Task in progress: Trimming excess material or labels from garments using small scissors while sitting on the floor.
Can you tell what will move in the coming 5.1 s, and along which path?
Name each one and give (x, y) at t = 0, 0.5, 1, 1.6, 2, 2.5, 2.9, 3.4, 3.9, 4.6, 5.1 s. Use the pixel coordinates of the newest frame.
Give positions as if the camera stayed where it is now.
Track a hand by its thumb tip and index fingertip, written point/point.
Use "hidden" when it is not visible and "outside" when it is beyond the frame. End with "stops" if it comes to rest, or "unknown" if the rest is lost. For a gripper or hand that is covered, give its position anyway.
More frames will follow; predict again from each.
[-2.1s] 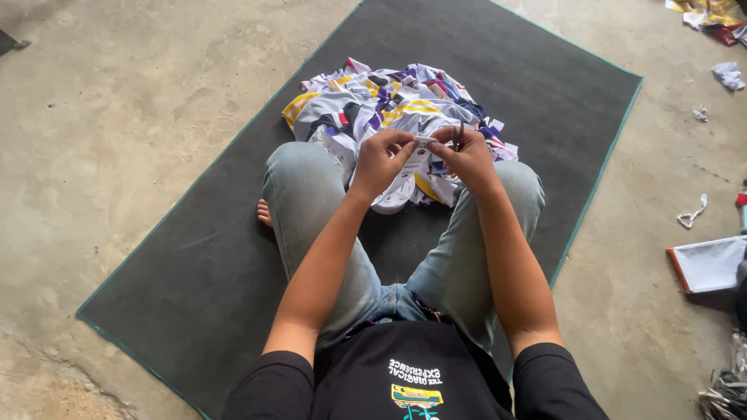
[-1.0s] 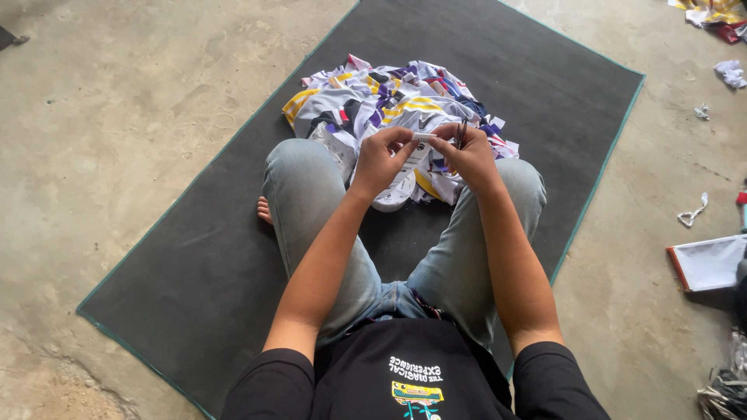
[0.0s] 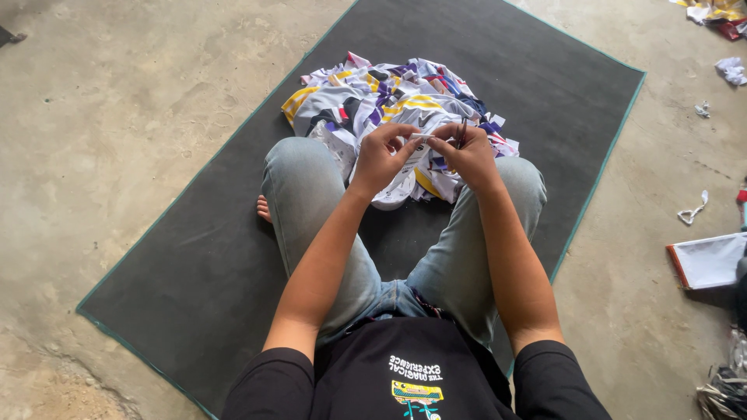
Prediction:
small black thread snips: (462, 132) (467, 130) (461, 133) (447, 139) (460, 130) (453, 135) (458, 133) (463, 129) (463, 129) (463, 131) (453, 137)
white printed label strip: (418, 149) (421, 148) (417, 149) (414, 149) (417, 148) (416, 150) (415, 145) (417, 137) (416, 135) (414, 134) (420, 140)
left hand: (419, 140)/(421, 130) (415, 135)/(413, 121) (421, 143)/(420, 113) (407, 143)/(423, 123) (415, 147)/(426, 119) (425, 154)/(430, 128) (422, 151)/(425, 119) (423, 156)/(419, 108) (423, 156)/(417, 105) (422, 153)/(414, 102) (426, 159)/(421, 109)
right hand: (430, 140)/(430, 136) (436, 135)/(436, 130) (430, 138)/(431, 133) (430, 143)/(434, 147) (439, 134)/(435, 133) (430, 146)/(430, 142) (483, 112)/(442, 126) (454, 119)/(450, 125) (456, 121)/(450, 127) (458, 122)/(455, 129) (446, 129)/(443, 132)

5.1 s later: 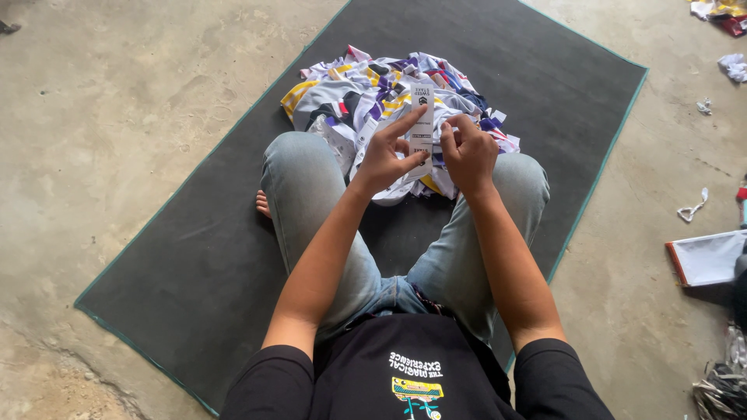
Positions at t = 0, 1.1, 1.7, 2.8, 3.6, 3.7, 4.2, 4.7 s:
small black thread snips: (455, 132) (452, 133) (451, 133) (448, 135) (445, 139) (453, 136) (466, 125) (470, 117)
white printed label strip: (421, 135) (422, 136) (423, 139) (424, 141) (421, 156) (422, 157) (424, 157) (413, 145)
cut white label: hidden hidden hidden hidden (421, 110) (421, 110) (421, 111) (435, 118)
left hand: (427, 154)/(423, 103) (430, 156)/(425, 105) (430, 156)/(427, 106) (430, 158)/(428, 108) (429, 154)/(423, 102) (429, 155)/(423, 103) (431, 154)/(423, 101) (423, 143)/(402, 94)
right hand: (448, 124)/(445, 127) (447, 124)/(445, 128) (443, 126)/(445, 129) (440, 128)/(443, 130) (455, 120)/(443, 132) (467, 112)/(445, 128) (439, 130)/(436, 124) (443, 120)/(442, 119)

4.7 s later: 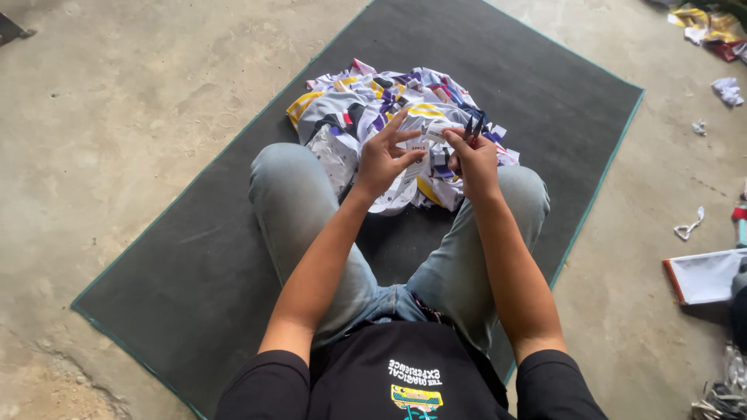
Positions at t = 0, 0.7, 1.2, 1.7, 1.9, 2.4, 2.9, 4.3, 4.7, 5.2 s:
small black thread snips: (473, 131) (426, 176) (414, 179) (416, 179) (417, 178) hidden hidden hidden (411, 202) hidden
white printed label strip: (417, 155) (346, 169) (341, 171) (358, 177) (370, 192) (371, 185) (366, 177) (378, 203) (394, 215) (402, 198)
cut white label: (439, 131) (412, 178) (401, 175) (401, 183) (395, 184) (395, 185) (394, 185) (386, 174) hidden hidden
left hand: (427, 154)/(407, 106) (328, 142)/(326, 145) (319, 142)/(319, 148) (350, 152)/(350, 151) (379, 169)/(378, 165) (367, 160)/(367, 160) (358, 158)/(358, 160) (381, 183)/(377, 180) (398, 195)/(394, 197) (404, 197)/(402, 195)
right hand: (447, 132)/(445, 131) (410, 187)/(420, 188) (398, 183)/(403, 184) (399, 185)/(402, 183) (394, 184)/(397, 175) (405, 216)/(396, 210) (391, 206)/(381, 197) (390, 189)/(389, 183) (394, 203)/(396, 202) (410, 194)/(411, 193)

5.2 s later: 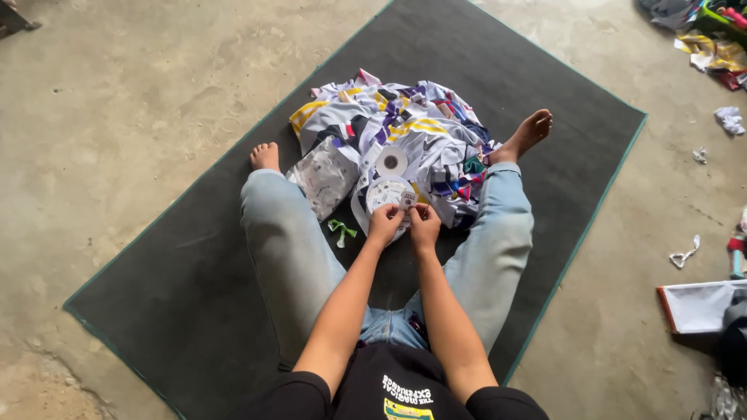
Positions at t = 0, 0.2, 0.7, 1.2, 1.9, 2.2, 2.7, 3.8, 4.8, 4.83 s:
small black thread snips: hidden hidden hidden hidden hidden (455, 203) (461, 169) (488, 198) stops
white printed label strip: (404, 211) (406, 209) (407, 206) (412, 211) (414, 203) (423, 201) (425, 170) (439, 176) stops
left hand: (406, 210)/(404, 208) (406, 212)/(406, 208) (406, 221)/(401, 210) (407, 229)/(408, 225) (411, 225)/(410, 219) (422, 223)/(420, 215) (423, 191)/(422, 184) (435, 203)/(433, 164) (435, 206)/(426, 155) (438, 207)/(428, 154)
right hand: (412, 207)/(413, 206) (414, 202)/(415, 201) (415, 204)/(415, 204) (421, 206)/(421, 206) (422, 198)/(423, 197) (433, 194)/(436, 194) (430, 166)/(435, 164) (450, 191)/(451, 181) stops

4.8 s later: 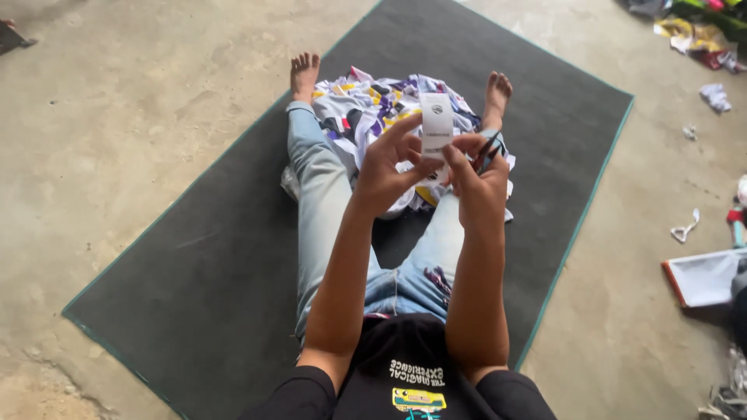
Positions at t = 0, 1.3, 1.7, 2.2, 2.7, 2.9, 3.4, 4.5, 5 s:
small black thread snips: (488, 153) (498, 152) (459, 160) (470, 156) (474, 186) (464, 206) (466, 217) (444, 212) (442, 214)
white printed label strip: (437, 129) (445, 158) (422, 160) (418, 158) (410, 172) (411, 177) (420, 194) (426, 195) (425, 196)
left hand: (439, 161)/(425, 108) (436, 192)/(452, 171) (427, 173)/(436, 143) (420, 176)/(424, 128) (412, 190)/(413, 143) (412, 199)/(415, 156) (415, 221)/(419, 177) stops
right hand: (452, 144)/(453, 142) (460, 154)/(457, 147) (454, 168)/(457, 159) (463, 164)/(467, 144) (460, 190)/(465, 174) (450, 211)/(457, 189) (457, 216)/(451, 212) (442, 209)/(450, 217) (441, 210)/(449, 217)

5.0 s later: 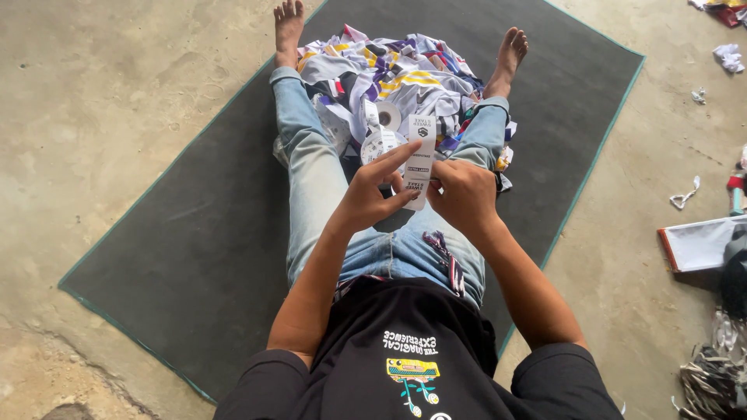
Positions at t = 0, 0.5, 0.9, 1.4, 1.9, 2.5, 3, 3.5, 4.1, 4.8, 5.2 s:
small black thread snips: (435, 184) (436, 184) (436, 183) (435, 182) (433, 182) (431, 179) (442, 165) (424, 165) (468, 131) (454, 111) (440, 116)
white printed label strip: (418, 166) (419, 165) (420, 165) (421, 166) (422, 168) (420, 172) (411, 187) (399, 180) (434, 150) (433, 134) (428, 124)
cut white label: hidden hidden hidden hidden hidden hidden (416, 144) (388, 142) (376, 161) (386, 156) (377, 167)
left hand: (413, 193)/(415, 142) (413, 193)/(417, 142) (416, 195)/(419, 142) (416, 196)/(420, 142) (417, 196)/(421, 143) (415, 194)/(419, 143) (412, 190)/(415, 141) (393, 167)/(386, 133) (369, 158)/(370, 152) (396, 168)/(390, 157) (380, 193)/(382, 185)
right hand: (435, 180)/(443, 188) (436, 180)/(444, 187) (438, 178)/(444, 185) (438, 180)/(442, 182) (435, 179)/(440, 184) (434, 181)/(439, 183) (429, 170)/(421, 173) (409, 177)/(407, 175) (449, 129)/(459, 136) (444, 116)/(446, 120) (431, 119)/(434, 120)

